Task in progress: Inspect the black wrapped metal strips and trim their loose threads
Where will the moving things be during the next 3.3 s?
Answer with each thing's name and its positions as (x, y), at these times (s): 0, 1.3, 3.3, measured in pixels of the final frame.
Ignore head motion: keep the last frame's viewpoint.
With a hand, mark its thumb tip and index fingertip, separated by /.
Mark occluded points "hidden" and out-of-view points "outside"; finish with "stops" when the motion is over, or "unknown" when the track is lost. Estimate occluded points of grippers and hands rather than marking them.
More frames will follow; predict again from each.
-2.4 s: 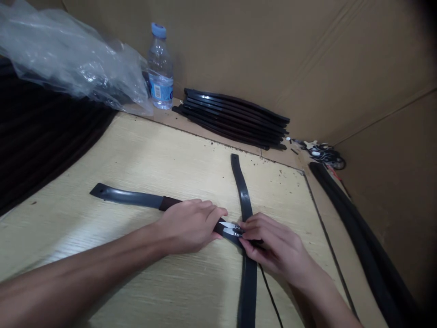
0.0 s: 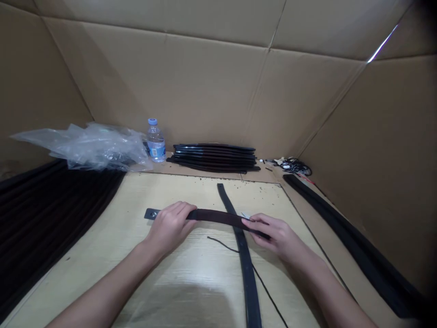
black thread-wrapped metal strip: (212, 216) (222, 235) hidden
small metal thread snips: (249, 219) hidden (252, 227)
left hand: (195, 219)/(197, 211) (191, 252)/(194, 242) (49, 260)/(49, 241)
right hand: (254, 233)/(243, 220) (251, 230)/(249, 222) (252, 225)/(253, 215)

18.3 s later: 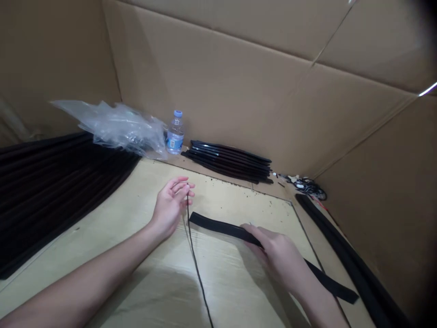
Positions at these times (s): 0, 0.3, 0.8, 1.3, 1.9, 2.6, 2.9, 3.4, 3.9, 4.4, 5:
curved black metal strip: (270, 246) (265, 253) (255, 257) (257, 258) (257, 258) (259, 259) (258, 261) (259, 260) (260, 262) (261, 261) (274, 250)
thin black cord: (195, 261) (225, 284) (230, 294) (232, 298) (233, 297) (233, 303) (235, 303) (232, 302) (233, 300) (233, 301) (227, 282)
left hand: (191, 188)/(188, 180) (219, 248)/(238, 251) (223, 251)/(230, 250) (221, 254)/(233, 254) (222, 252)/(233, 252) (223, 251)/(228, 251) (225, 253)/(230, 255) (223, 252)/(229, 252) (225, 252)/(230, 254) (223, 253)/(229, 256) (221, 221)/(221, 216)
right hand: (248, 242)/(241, 228) (239, 249)/(236, 239) (234, 257)/(234, 252) (239, 250)/(241, 253) (233, 257)/(238, 255) (236, 256)/(237, 252) (236, 258)/(237, 258) (238, 254)/(237, 254) (233, 256)/(236, 255) (237, 248)/(239, 258) (250, 239)/(254, 243)

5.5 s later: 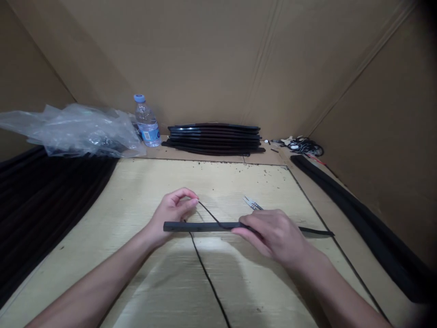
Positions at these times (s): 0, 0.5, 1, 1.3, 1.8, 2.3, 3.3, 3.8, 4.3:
curved black metal strip: (250, 227) (248, 227) (257, 224) (255, 227) (250, 233) (244, 237) (249, 225) (230, 251) (223, 266)
thin black cord: (203, 267) (221, 273) (215, 290) (212, 292) (209, 296) (206, 291) (181, 269) (202, 286) (213, 300)
left hand: (200, 200)/(198, 202) (220, 226)/(219, 226) (213, 234)/(218, 240) (209, 232)/(207, 234) (208, 235)/(206, 236) (200, 223)/(210, 229) (184, 207)/(184, 210) (209, 250)/(215, 241) (217, 257)/(215, 254)
right hand: (238, 231)/(242, 232) (236, 230)/(240, 231) (227, 223)/(238, 226) (221, 224)/(234, 228) (218, 231)/(229, 234) (216, 239)/(224, 234) (239, 227)/(226, 221) (228, 252)/(227, 255) (234, 264)/(229, 263)

